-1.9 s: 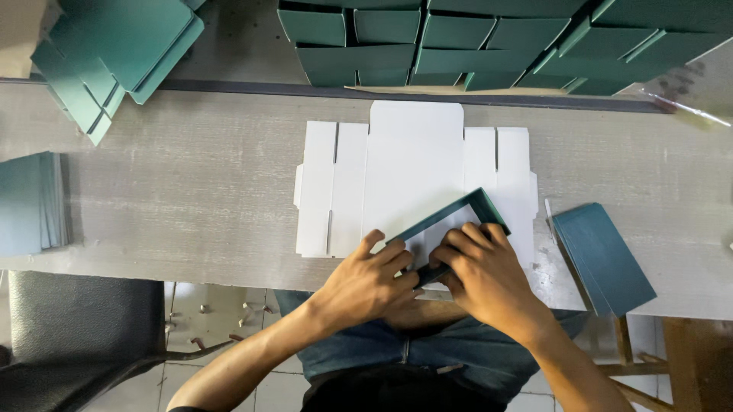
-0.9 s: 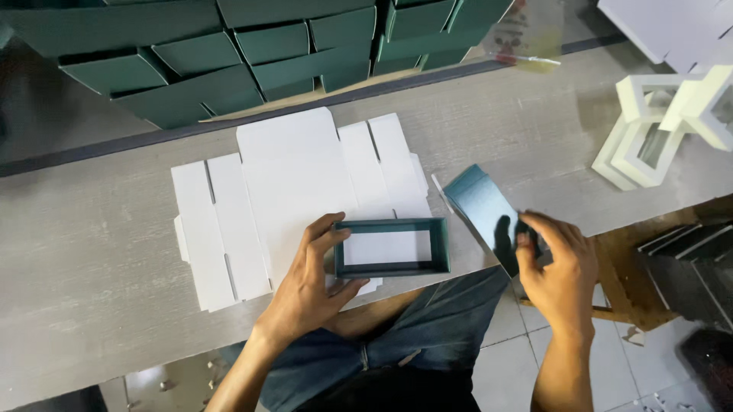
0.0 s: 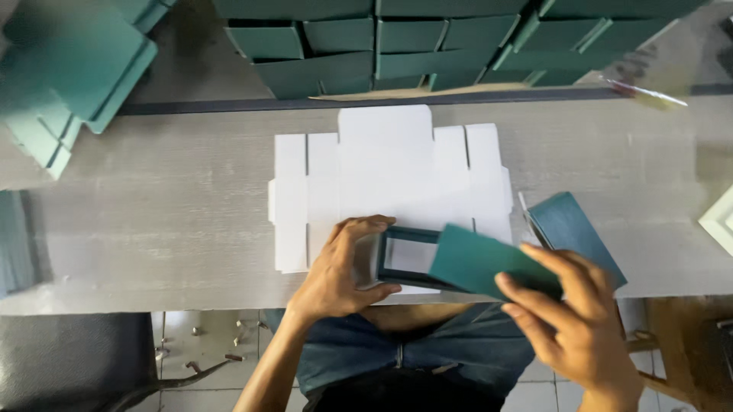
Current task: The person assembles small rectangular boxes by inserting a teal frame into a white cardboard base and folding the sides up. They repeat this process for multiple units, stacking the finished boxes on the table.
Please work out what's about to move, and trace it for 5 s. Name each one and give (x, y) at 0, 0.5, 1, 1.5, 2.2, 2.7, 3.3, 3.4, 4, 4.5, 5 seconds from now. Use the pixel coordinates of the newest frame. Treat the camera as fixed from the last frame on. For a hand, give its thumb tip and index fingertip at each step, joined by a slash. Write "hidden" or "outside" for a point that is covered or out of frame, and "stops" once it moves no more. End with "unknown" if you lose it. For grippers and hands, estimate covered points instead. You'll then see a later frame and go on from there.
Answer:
teal open cardboard box: (426, 257) (424, 257) (423, 252) (421, 244) (426, 242) (414, 257) (415, 255) (413, 255) (416, 256) stops
teal rectangular insert card: (495, 267) (425, 256) (424, 252) (421, 245) (425, 243) (413, 258) (415, 255) (413, 255) (417, 256) (422, 257) (425, 258)
left hand: (398, 288)/(381, 227) (397, 289)/(387, 230) (393, 284)/(385, 235) (385, 255)/(377, 229) (373, 255)/(367, 236) (380, 263)/(371, 232) (386, 253)/(365, 241) (387, 251)/(364, 242) (400, 283)/(392, 219) stops
right hand: (508, 304)/(501, 281) (435, 285)/(429, 267) (446, 274)/(443, 260) (456, 254)/(465, 225) (466, 255)/(467, 234) (447, 269)/(452, 245) (448, 296)/(458, 296) (447, 292)/(450, 285) (558, 276)/(578, 239) (554, 266)/(578, 237) outside

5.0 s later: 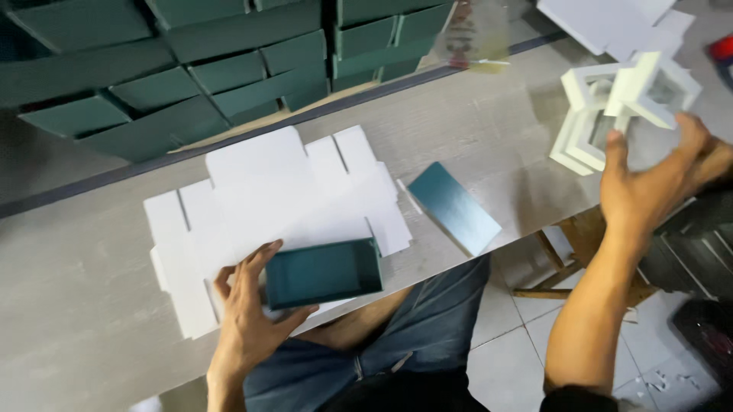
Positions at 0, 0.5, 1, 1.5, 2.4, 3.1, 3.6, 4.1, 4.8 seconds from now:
teal open cardboard box: (323, 274) (328, 275) (297, 278) (159, 270) hidden hidden hidden hidden hidden
teal rectangular insert card: (323, 275) (328, 277) (298, 282) (162, 273) hidden hidden hidden hidden hidden
white and teal die-cut box blank: (276, 229) (276, 229) (276, 229) (276, 229) (276, 229) (276, 229) (276, 229) (276, 229) (289, 270)
left hand: (316, 308)/(276, 248) (322, 309)/(289, 252) (259, 321)/(218, 268) (69, 327)/outside (232, 273)/(205, 240) (234, 271)/(206, 239) (234, 271)/(205, 238) (239, 277)/(210, 241) (277, 396)/(250, 300)
right hand: (614, 141)/(676, 122) (444, 246)/(468, 195) (349, 322)/(349, 295) (233, 311)/(232, 293) outside (135, 11)/(94, 1) (97, 6)/outside (255, 255)/(220, 213) (332, 342)/(316, 323)

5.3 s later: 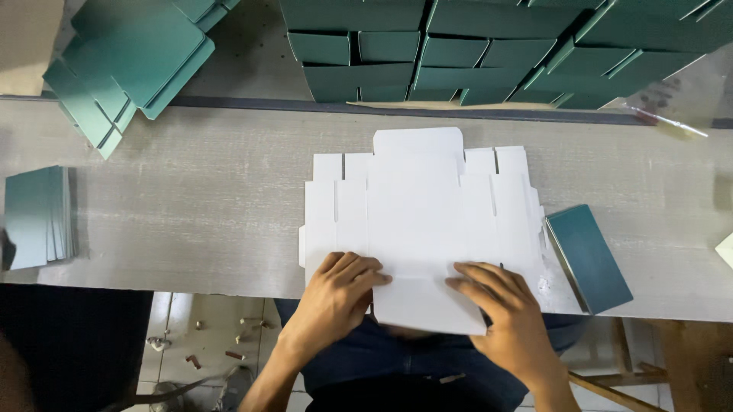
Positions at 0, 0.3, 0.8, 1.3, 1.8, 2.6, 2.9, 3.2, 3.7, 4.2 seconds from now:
white and teal die-cut box blank: (421, 238) (420, 217) (420, 218) (418, 222) (416, 219) (417, 219) (413, 220) (415, 253) (414, 231) (403, 208)
left hand: (364, 292)/(384, 279) (383, 255)/(372, 252) (379, 254)/(382, 245) (395, 274)/(373, 268) (393, 263)/(401, 235) (400, 274)/(400, 245) (387, 267)/(392, 257) (297, 282)/(330, 282) (335, 255)/(362, 235) (378, 269)/(370, 226)
right hand: (480, 320)/(450, 283) (450, 256)/(466, 246) (452, 249)/(461, 247) (438, 282)/(453, 272) (433, 266)/(428, 239) (448, 266)/(423, 248) (479, 275)/(454, 255) (534, 286)/(555, 249) (462, 312)/(471, 288) (429, 264)/(441, 205)

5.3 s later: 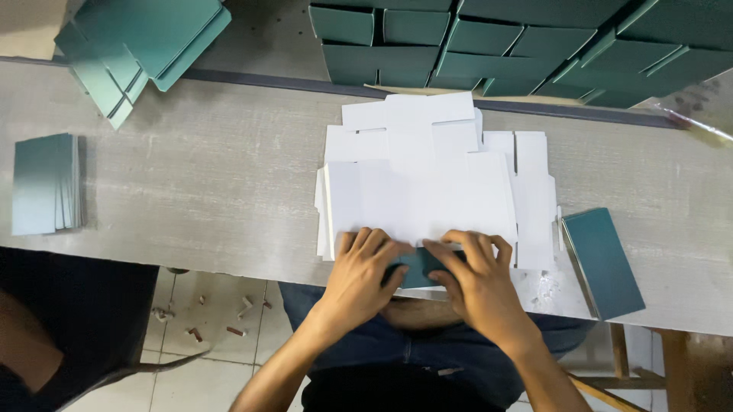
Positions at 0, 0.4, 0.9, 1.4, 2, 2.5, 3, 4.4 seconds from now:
white and teal die-cut box blank: (418, 197) (418, 194) (418, 211) (428, 286) (426, 242) (426, 228) (428, 228) (437, 210)
left hand: (407, 268)/(410, 250) (401, 266)/(413, 258) (355, 291)/(382, 284) (318, 254)/(352, 237) (361, 291)/(388, 255) (398, 259)/(366, 260) (392, 249)/(374, 218) (410, 248)/(412, 223)
right hand: (431, 271)/(425, 244) (442, 269)/(427, 265) (551, 279)/(524, 232) (500, 301)/(496, 271) (469, 301)/(469, 262) (461, 277)/(488, 268) (457, 262)/(481, 233) (447, 254)/(444, 232)

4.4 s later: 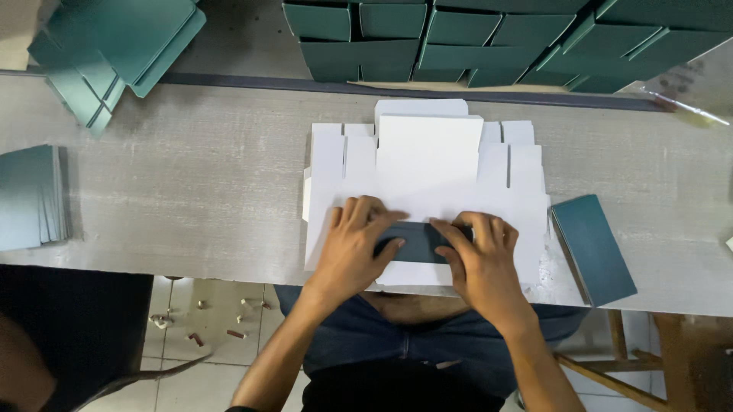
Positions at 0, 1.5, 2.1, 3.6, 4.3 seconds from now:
white and teal die-cut box blank: (426, 206) (403, 212) (406, 216) (389, 196) (387, 199)
left hand: (400, 246)/(401, 220) (354, 276)/(375, 259) (321, 253)/(362, 237) (382, 264)/(385, 241) (399, 284)/(387, 247)
right hand: (438, 250)/(434, 227) (576, 283)/(556, 240) (472, 284)/(467, 278) (418, 270)/(412, 245) (411, 296)/(401, 260)

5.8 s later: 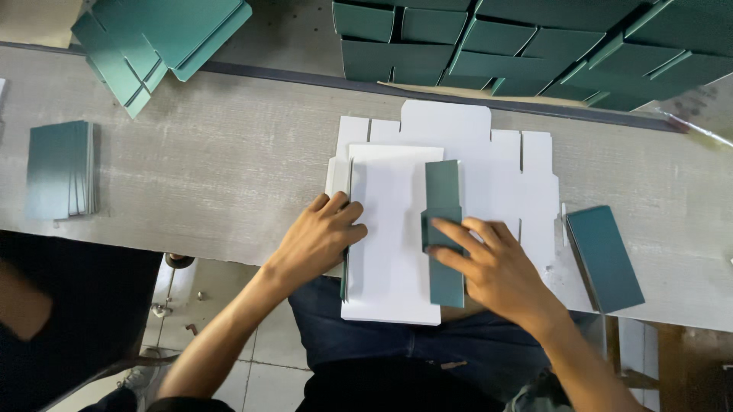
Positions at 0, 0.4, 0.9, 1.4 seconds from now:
white and teal die-cut box blank: (395, 232) (393, 232) (404, 230) (410, 228)
left hand: (340, 235)/(347, 242) (338, 281)/(340, 251) (378, 248)/(368, 248) (370, 256)/(377, 256)
right hand: (474, 257)/(435, 252) (461, 273)/(447, 257) (429, 247)/(450, 250) (451, 259)/(441, 256)

